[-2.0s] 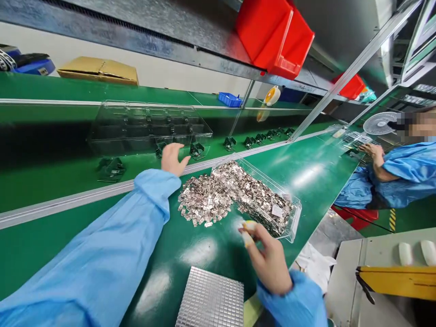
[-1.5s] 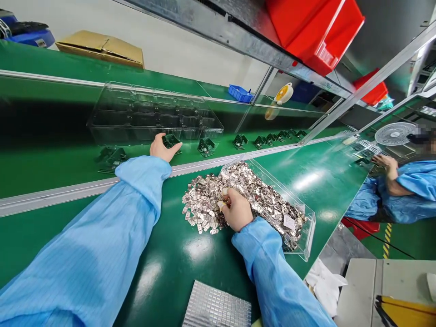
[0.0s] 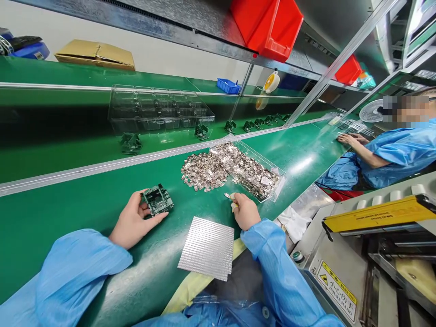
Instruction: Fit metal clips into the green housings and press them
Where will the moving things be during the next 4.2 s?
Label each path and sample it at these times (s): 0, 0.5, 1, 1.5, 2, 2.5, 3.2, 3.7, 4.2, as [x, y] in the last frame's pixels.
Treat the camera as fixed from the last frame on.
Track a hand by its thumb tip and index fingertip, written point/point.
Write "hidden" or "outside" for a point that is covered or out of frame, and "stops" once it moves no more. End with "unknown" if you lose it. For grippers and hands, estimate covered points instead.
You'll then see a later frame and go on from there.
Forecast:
green plastic housing: [157, 200] [231, 227] [236, 239] [238, 245] [234, 246] [232, 253] [226, 236] stops
small metal clip: [228, 195] [259, 243] hidden hidden hidden hidden hidden hidden hidden
left hand: [168, 213]/[156, 193] [237, 247]/[225, 217] [239, 253]/[233, 227] [235, 248]/[234, 233] [236, 250]/[231, 232] [232, 258]/[231, 239] [229, 245]/[223, 226] stops
right hand: [236, 208]/[230, 201] [261, 247]/[259, 244] [243, 251]/[240, 249] [242, 250]/[240, 249] [236, 251]/[241, 248] [235, 255]/[244, 256] [227, 273]/[222, 281] [227, 275]/[223, 287] [236, 283]/[231, 269]

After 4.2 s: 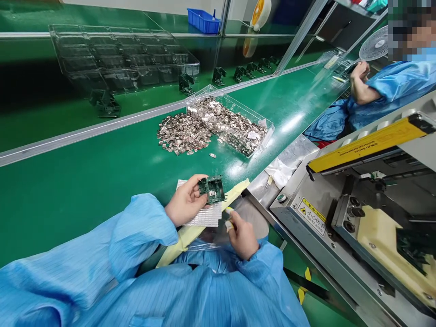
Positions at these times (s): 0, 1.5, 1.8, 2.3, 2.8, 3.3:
green plastic housing: [212, 189] [220, 198] [219, 201] [220, 207] [388, 319] outside
green plastic housing: [414, 250] [414, 250] [414, 250] [414, 250] [414, 250] [413, 222]
left hand: [216, 198]/[209, 182] [211, 203]/[217, 188] [212, 205]/[217, 191] [217, 210]/[219, 194] [323, 266]/[337, 236] outside/[434, 210]
right hand: [228, 227]/[223, 218] [222, 204]/[217, 201] [219, 202]/[222, 198] [228, 215]/[232, 207] outside/[405, 292] outside

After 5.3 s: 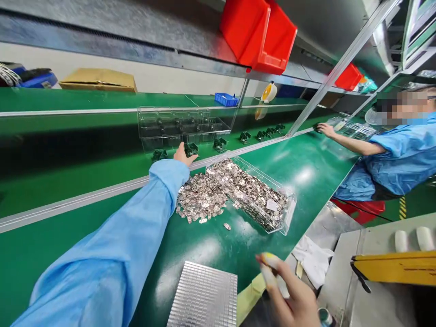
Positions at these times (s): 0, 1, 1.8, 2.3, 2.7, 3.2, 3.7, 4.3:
green plastic housing: [191, 149] [200, 152] stops
green plastic housing: [159, 155] [155, 156] [209, 326] outside outside outside outside [225, 304]
small metal clip: hidden [230, 221] outside hidden hidden hidden hidden hidden
left hand: [200, 157]/[188, 145] [167, 165]/[153, 150] outside/[209, 305] outside/[212, 309] outside/[207, 305] outside/[208, 315] outside/[217, 316] [231, 323]/[226, 283]
right hand: [264, 273]/[261, 259] [233, 226]/[232, 221] outside outside outside/[227, 318] outside outside outside

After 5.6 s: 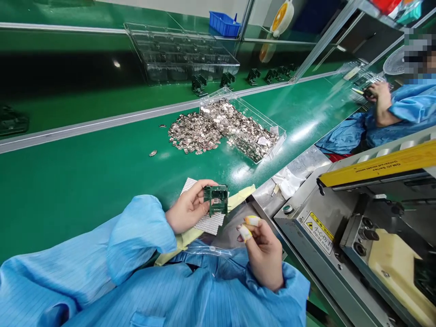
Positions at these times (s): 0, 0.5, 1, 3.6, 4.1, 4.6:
green plastic housing: [426, 280] [426, 280] [426, 280] hidden [258, 162] [150, 87]
green plastic housing: [217, 199] [214, 206] [217, 210] hidden hidden hidden
left hand: [217, 202]/[216, 187] [215, 206]/[217, 192] [214, 211]/[221, 197] unknown
right hand: [240, 228]/[240, 223] [235, 219]/[233, 215] [223, 216]/[220, 210] unknown

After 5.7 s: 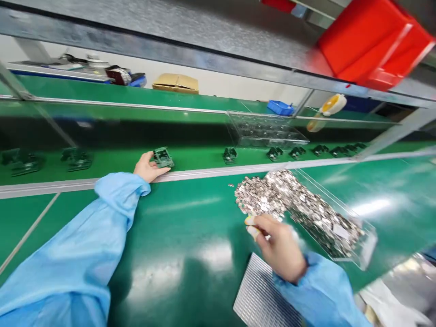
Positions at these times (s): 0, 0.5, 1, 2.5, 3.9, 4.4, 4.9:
green plastic housing: [162, 158] [294, 279] [313, 318] outside [309, 297] [316, 311] [320, 321]
small metal clip: hidden [321, 323] [310, 325] hidden hidden hidden hidden
left hand: [175, 169]/[163, 155] [303, 310]/[279, 264] outside/[302, 293] outside/[299, 307] [312, 308]/[297, 275] [318, 322]/[307, 287] [307, 320]/[309, 297]
right hand: [254, 228]/[246, 227] outside/[322, 324] outside outside outside outside [315, 325]/[313, 316]

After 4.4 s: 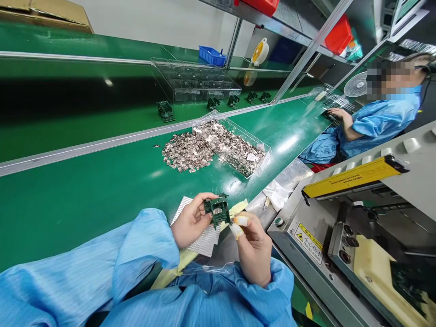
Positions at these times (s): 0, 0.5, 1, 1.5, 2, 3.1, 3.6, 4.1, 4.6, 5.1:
green plastic housing: [412, 286] [412, 286] [412, 286] [412, 286] [410, 254] [271, 252] [268, 223] [95, 115] [131, 115] [131, 115]
green plastic housing: [217, 210] [221, 214] [225, 224] outside outside outside hidden hidden hidden hidden
left hand: [219, 216]/[218, 199] [215, 218]/[220, 204] [225, 229]/[224, 211] [367, 289]/[368, 266] outside/[429, 235] [278, 262]/[286, 240] [257, 229]/[281, 214] [105, 118]/[82, 107] [110, 119]/[93, 103] outside
right hand: [233, 225]/[231, 222] [221, 219]/[220, 214] [232, 244]/[250, 209] outside outside unknown

